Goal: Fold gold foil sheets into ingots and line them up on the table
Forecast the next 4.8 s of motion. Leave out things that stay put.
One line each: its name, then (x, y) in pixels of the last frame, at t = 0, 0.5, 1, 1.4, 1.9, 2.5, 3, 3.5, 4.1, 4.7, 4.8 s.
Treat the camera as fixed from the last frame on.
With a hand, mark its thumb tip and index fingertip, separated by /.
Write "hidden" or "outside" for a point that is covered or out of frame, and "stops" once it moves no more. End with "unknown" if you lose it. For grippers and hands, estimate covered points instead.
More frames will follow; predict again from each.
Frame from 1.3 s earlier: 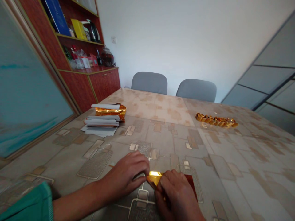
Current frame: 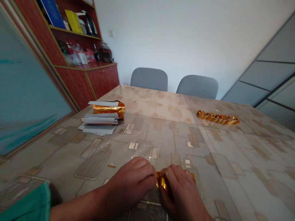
gold foil sheet: (165, 180) (166, 181) (168, 181) (168, 180) (168, 180) (167, 179) (164, 182) (158, 187) (156, 181) (157, 178) (157, 178)
left hand: (155, 175)/(154, 185) outside/(163, 192) (153, 220)/(164, 196) (146, 194)/(154, 181) (150, 198)/(153, 171) (150, 204)/(164, 190) (153, 209)/(168, 202) (156, 184)/(158, 175) (158, 175)/(160, 178) (141, 195)/(139, 203) (139, 195)/(138, 203)
right hand: (166, 184)/(162, 185) (165, 187)/(159, 181) (166, 204)/(160, 193) (168, 203)/(161, 193) (165, 201)/(161, 198) (167, 199)/(160, 196) (169, 187)/(160, 173) (170, 192)/(159, 193) (157, 197)/(155, 201) (157, 190)/(157, 200) (159, 188)/(159, 198)

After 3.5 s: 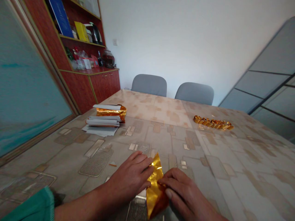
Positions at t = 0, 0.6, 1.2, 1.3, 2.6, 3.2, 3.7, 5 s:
gold foil sheet: (156, 185) (155, 180) (155, 176) (155, 177) (157, 177) (158, 178) stops
left hand: (154, 182)/(156, 174) (156, 174)/(158, 177) (140, 192)/(139, 199) (139, 193)/(137, 199) (146, 204)/(153, 200) (140, 204)/(148, 200) unknown
right hand: (167, 190)/(157, 191) (155, 194)/(153, 198) (155, 187)/(155, 196) (157, 186)/(157, 195) (158, 202)/(152, 193) (164, 197)/(161, 199) (168, 186)/(169, 200) (164, 166)/(163, 172)

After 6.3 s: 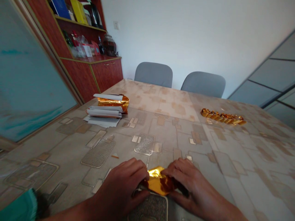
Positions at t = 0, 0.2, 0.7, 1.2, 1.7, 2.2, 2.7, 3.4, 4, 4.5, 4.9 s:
gold foil sheet: (158, 180) (157, 178) (157, 174) (157, 174) (158, 173) (158, 176) (158, 178) (159, 175) stops
left hand: (145, 187)/(146, 185) (144, 187)/(146, 186) (152, 188)/(146, 184) (147, 178)/(146, 186) (149, 170)/(147, 178) (147, 170)/(147, 178) (148, 175)/(151, 184) (143, 184)/(159, 180) (140, 189)/(160, 181) (144, 191)/(161, 180) (141, 185)/(162, 184)
right hand: (167, 191)/(165, 186) (167, 187)/(167, 186) (166, 177)/(168, 184) (166, 182)/(164, 184) (166, 171)/(165, 175) (171, 185)/(167, 180) (169, 186)/(167, 189) (164, 174)/(164, 176) (162, 168)/(165, 174) (164, 170)/(164, 172) (163, 171)/(164, 176)

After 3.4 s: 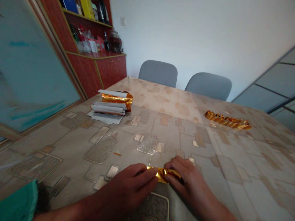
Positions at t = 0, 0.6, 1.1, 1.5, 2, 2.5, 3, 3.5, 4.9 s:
gold foil sheet: (161, 175) (160, 174) (161, 174) (161, 174) (161, 173) (165, 173) (164, 173) (159, 173) (165, 163)
left hand: (144, 184)/(161, 181) (141, 188)/(161, 182) (145, 190)/(163, 181) (142, 185)/(164, 185) (142, 190)/(166, 183) (142, 187)/(165, 185) (150, 181)/(161, 182) (156, 174)/(154, 171) (161, 172)/(158, 168)
right hand: (165, 174)/(165, 176) (164, 169)/(166, 174) (167, 170)/(166, 172) (165, 172)/(166, 177) (164, 181)/(163, 174) (173, 190)/(168, 175) (168, 204)/(163, 180) (164, 168)/(161, 170) (170, 168)/(165, 167)

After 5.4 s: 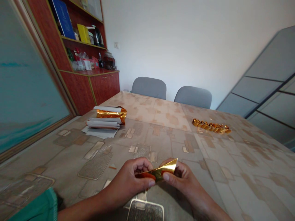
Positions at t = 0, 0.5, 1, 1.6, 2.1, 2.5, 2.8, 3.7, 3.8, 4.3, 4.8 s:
gold foil sheet: (159, 172) (163, 164) (157, 181) (153, 172) (152, 166) (154, 166) (154, 166) (154, 171) stops
left hand: (154, 184)/(151, 178) (152, 172)/(157, 164) (156, 166)/(153, 184) (155, 165)/(148, 170) (156, 168)/(150, 174) (159, 170)/(153, 174) (159, 172)/(153, 175) (159, 174)/(158, 181) (160, 174)/(158, 181) (157, 167)/(153, 174) (158, 170)/(156, 178)
right hand: (164, 177)/(160, 174) (171, 164)/(170, 160) (163, 173)/(163, 173) (158, 185)/(148, 177) (157, 178)/(157, 183) (159, 173)/(163, 181) (160, 170)/(162, 181) (157, 176)/(161, 186) (156, 176)/(161, 185) (163, 167)/(161, 174) (158, 176)/(161, 180)

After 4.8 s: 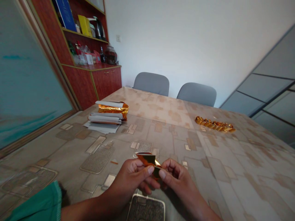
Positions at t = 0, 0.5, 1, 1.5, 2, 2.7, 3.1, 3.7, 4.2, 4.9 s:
gold foil sheet: (154, 166) (154, 165) (154, 165) (155, 164) (155, 164) (156, 167) (157, 166) (155, 166) (156, 170) (160, 185)
left hand: (160, 167)/(157, 175) (159, 166)/(156, 176) (158, 164)/(157, 174) (159, 166)/(156, 175) (157, 164)/(155, 175) (162, 172)/(156, 164) (162, 171)/(154, 163) (159, 167)/(152, 160) (159, 174)/(155, 160) (159, 178)/(162, 167)
right hand: (160, 173)/(163, 176) (162, 171)/(165, 176) (162, 170)/(165, 177) (158, 172)/(165, 179) (154, 178)/(153, 181) (157, 173)/(160, 179) (153, 180)/(155, 180) (159, 177)/(164, 182) (167, 174)/(162, 169) (161, 186)/(158, 190)

